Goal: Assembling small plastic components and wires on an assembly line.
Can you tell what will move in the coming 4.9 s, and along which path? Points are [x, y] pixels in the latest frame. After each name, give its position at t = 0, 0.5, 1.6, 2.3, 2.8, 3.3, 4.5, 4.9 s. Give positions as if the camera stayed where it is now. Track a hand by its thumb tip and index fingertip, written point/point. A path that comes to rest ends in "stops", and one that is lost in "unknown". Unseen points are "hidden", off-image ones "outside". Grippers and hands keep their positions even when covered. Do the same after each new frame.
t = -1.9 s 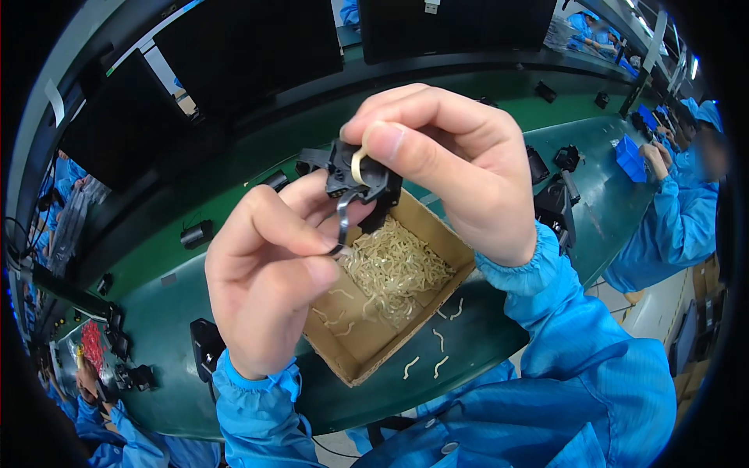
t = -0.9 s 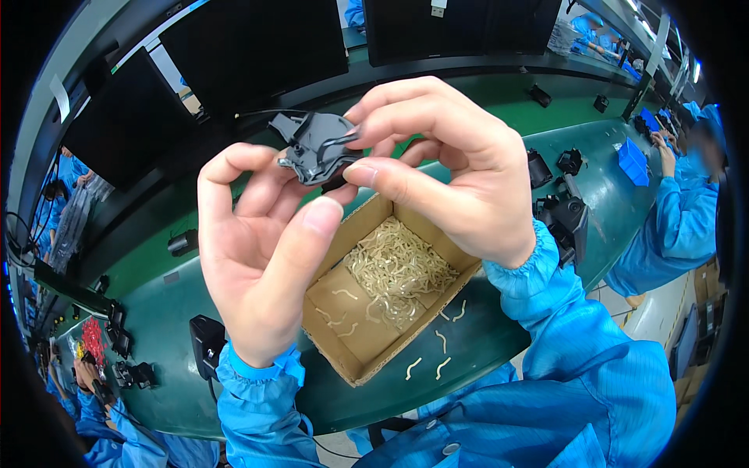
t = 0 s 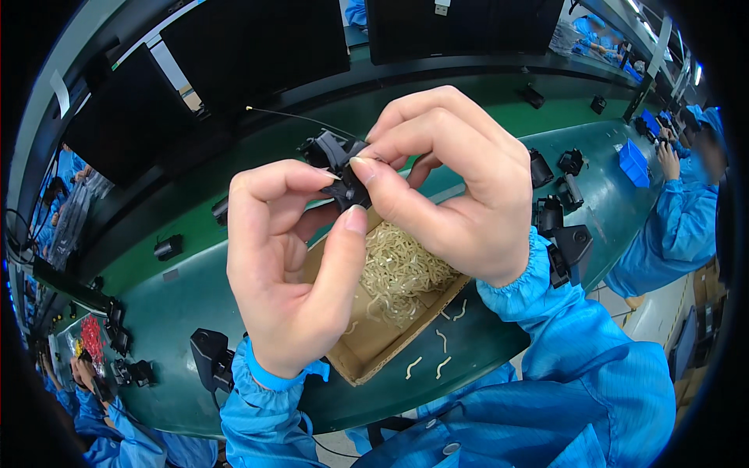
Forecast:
black plastic housing with wire: [342, 170] [345, 180] [337, 180] [317, 179] [313, 177] [315, 177] [330, 175] [328, 158]
left hand: [358, 217]/[319, 172] [336, 229]/[310, 180] [326, 229]/[289, 167] [294, 228]/[249, 166] [291, 208]/[309, 164] [273, 225]/[301, 170] [287, 222]/[287, 140] [298, 200]/[296, 150]
right hand: [378, 165]/[381, 152] [373, 188]/[383, 141] [366, 169]/[348, 144] [344, 240]/[342, 126] [338, 244]/[344, 125] [342, 252]/[346, 130] [354, 237]/[357, 118] [357, 198]/[352, 116]

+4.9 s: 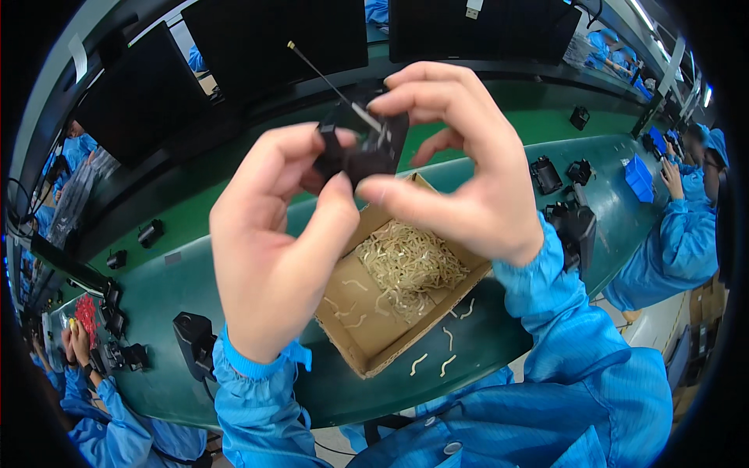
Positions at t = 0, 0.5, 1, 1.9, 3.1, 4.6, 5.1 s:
black plastic housing with wire: [363, 140] [396, 137] hidden hidden hidden hidden hidden
black plastic housing with wire: hidden [310, 157] [300, 143] [373, 116] [391, 143] [407, 138] [385, 140]
left hand: [330, 180]/[331, 129] [307, 162]/[303, 125] [291, 117]/[296, 125] [372, 179]/[344, 131] [410, 227]/[402, 210] [403, 198]/[365, 121] [359, 195]/[328, 124]
right hand: [388, 184]/[390, 102] [395, 139]/[406, 123] [378, 170]/[386, 133] [423, 155]/[428, 131] [454, 174]/[435, 156] [448, 142]/[457, 121] [419, 183]/[431, 107]

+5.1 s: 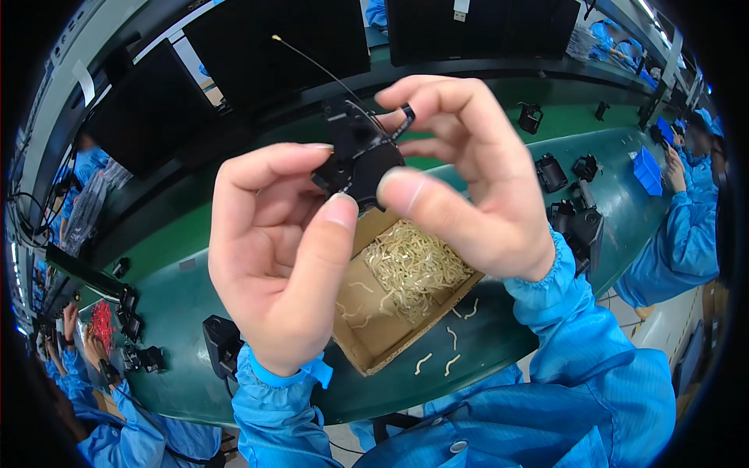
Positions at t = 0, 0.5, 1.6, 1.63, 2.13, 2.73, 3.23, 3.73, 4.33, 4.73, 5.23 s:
black plastic housing with wire: [360, 158] [347, 176] [425, 123] [424, 129] [402, 152] stops
black plastic housing with wire: hidden hidden [313, 153] [313, 153] [307, 139] [382, 174] [329, 140] [339, 144] [349, 171] [350, 171] [350, 185]
left hand: [339, 210]/[307, 149] [333, 210]/[332, 169] [242, 144]/[262, 130] [246, 142]/[268, 132] [314, 157]/[309, 150] [348, 218]/[358, 169] [316, 173]/[306, 153] [332, 182]/[318, 158] [339, 215]/[358, 207] [353, 218]/[376, 200] [365, 241]/[375, 221]
right hand: [398, 194]/[406, 121] [361, 245]/[378, 133] [416, 135]/[431, 115] [417, 139]/[432, 121] [396, 140]/[407, 127] [401, 173]/[349, 122] [379, 171]/[386, 152] [392, 154]/[400, 136] [391, 207]/[381, 185] [387, 233]/[384, 179] [397, 197]/[395, 184]

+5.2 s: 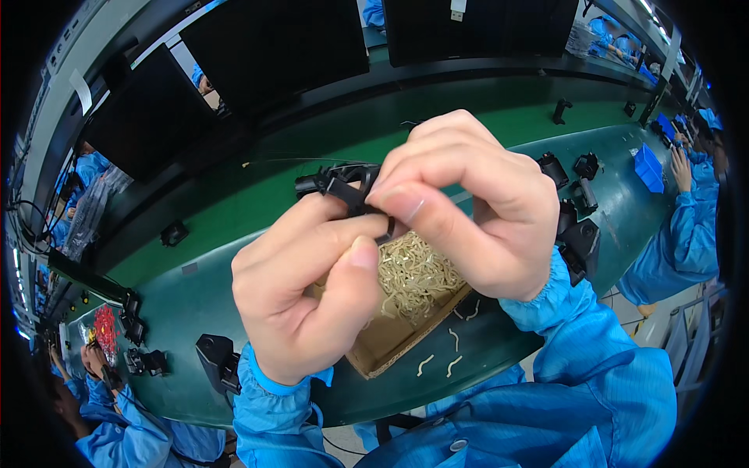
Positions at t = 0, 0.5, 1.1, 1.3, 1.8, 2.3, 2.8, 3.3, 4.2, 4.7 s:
black plastic housing with wire: [351, 191] [356, 163] [347, 168] [360, 168] [367, 178] [369, 172] [363, 184] [368, 185] [354, 198] [349, 211]
left hand: [366, 249]/[377, 227] [286, 225]/[343, 242] [365, 217]/[299, 154] [371, 213]/[318, 146] [375, 223]/[338, 160] [358, 214]/[329, 143] [383, 253]/[340, 162] [382, 248]/[354, 171] [326, 242]/[333, 171] [378, 259]/[350, 180]
right hand: [399, 203]/[397, 190] [442, 132]/[422, 135] [405, 192]/[401, 165] [408, 179]/[406, 161] [405, 171]/[417, 152] [412, 210]/[415, 187] [436, 252]/[426, 226] [419, 201]/[420, 181] [361, 263]/[393, 154] [360, 269]/[383, 183]

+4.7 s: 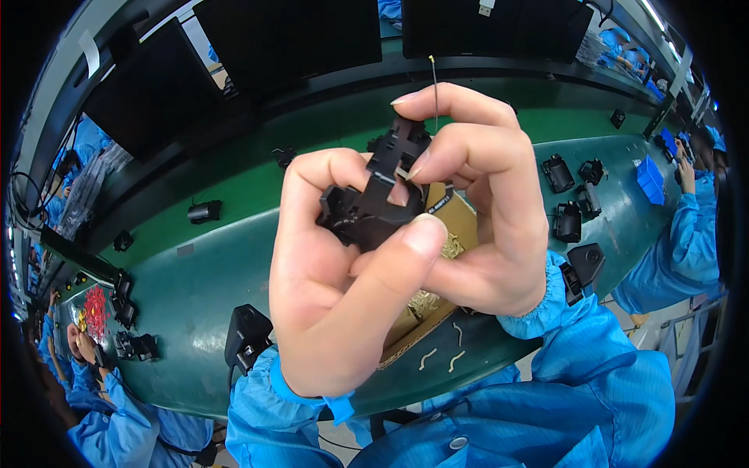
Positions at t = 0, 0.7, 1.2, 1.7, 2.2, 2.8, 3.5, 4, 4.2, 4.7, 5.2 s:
black plastic housing with wire: [380, 187] [402, 127] [204, 192] stops
black plastic housing with wire: [284, 156] [291, 155] [293, 155] [414, 154] [378, 138] [418, 172] [440, 149] [396, 135] [385, 144] [404, 157] [391, 159]
beige adhesive backing strip: hidden hidden hidden hidden hidden [394, 188] [463, 103] hidden hidden hidden hidden
left hand: [417, 236]/[382, 155] [315, 135]/[307, 111] [292, 148]/[287, 120] [377, 230]/[316, 129] [363, 179]/[346, 125] [398, 230]/[402, 174] [395, 250]/[388, 243] [339, 215]/[343, 181] [376, 202]/[323, 130] [399, 223]/[366, 157] [344, 205]/[323, 137]
right hand: [382, 252]/[422, 158] [399, 154]/[413, 86] [404, 165]/[405, 115] [422, 175]/[395, 121] [420, 170]/[420, 130] [424, 202]/[424, 182] [505, 98]/[475, 88] [438, 170]/[430, 128] [426, 176]/[425, 135] [433, 163]/[437, 142] [402, 227]/[416, 111]

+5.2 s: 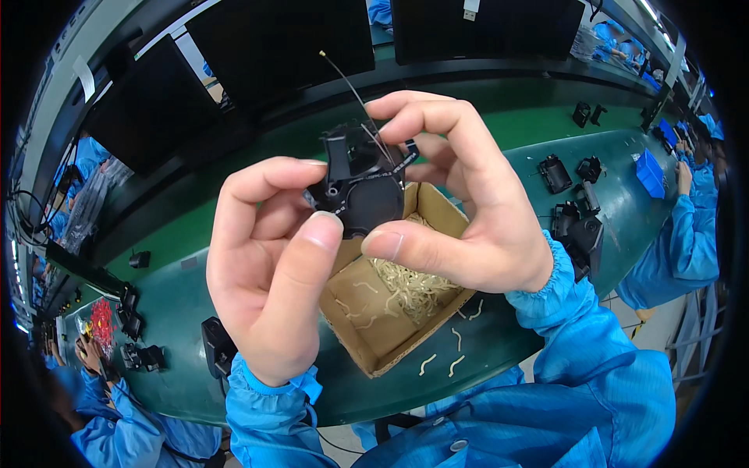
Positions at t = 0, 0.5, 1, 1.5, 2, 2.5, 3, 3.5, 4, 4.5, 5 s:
black plastic housing with wire: [363, 181] [353, 197] [344, 213] [353, 200] [378, 195] [374, 201] [350, 187] [431, 114] [405, 146] hidden hidden
black plastic housing with wire: [478, 117] [478, 117] [478, 117] [478, 117] [478, 117] [478, 117] [335, 157] [266, 184] [370, 257] [380, 180] [353, 166]
left hand: [324, 225]/[303, 159] [327, 240]/[354, 187] [349, 232]/[348, 176] [315, 232]/[324, 156] [359, 243]/[341, 166] [355, 233]/[345, 162] [324, 218]/[337, 173] [267, 190]/[252, 172] [378, 251]/[354, 212] [327, 200]/[343, 155] [344, 200]/[295, 170]
right hand: [386, 241]/[394, 127] [369, 268]/[403, 140] [368, 278]/[402, 163] [375, 263]/[398, 136] [420, 194]/[392, 143] [417, 183]/[394, 160] [381, 234]/[377, 139] [426, 123]/[435, 103] [381, 279]/[336, 183] [384, 214]/[363, 99] [406, 186]/[423, 166]

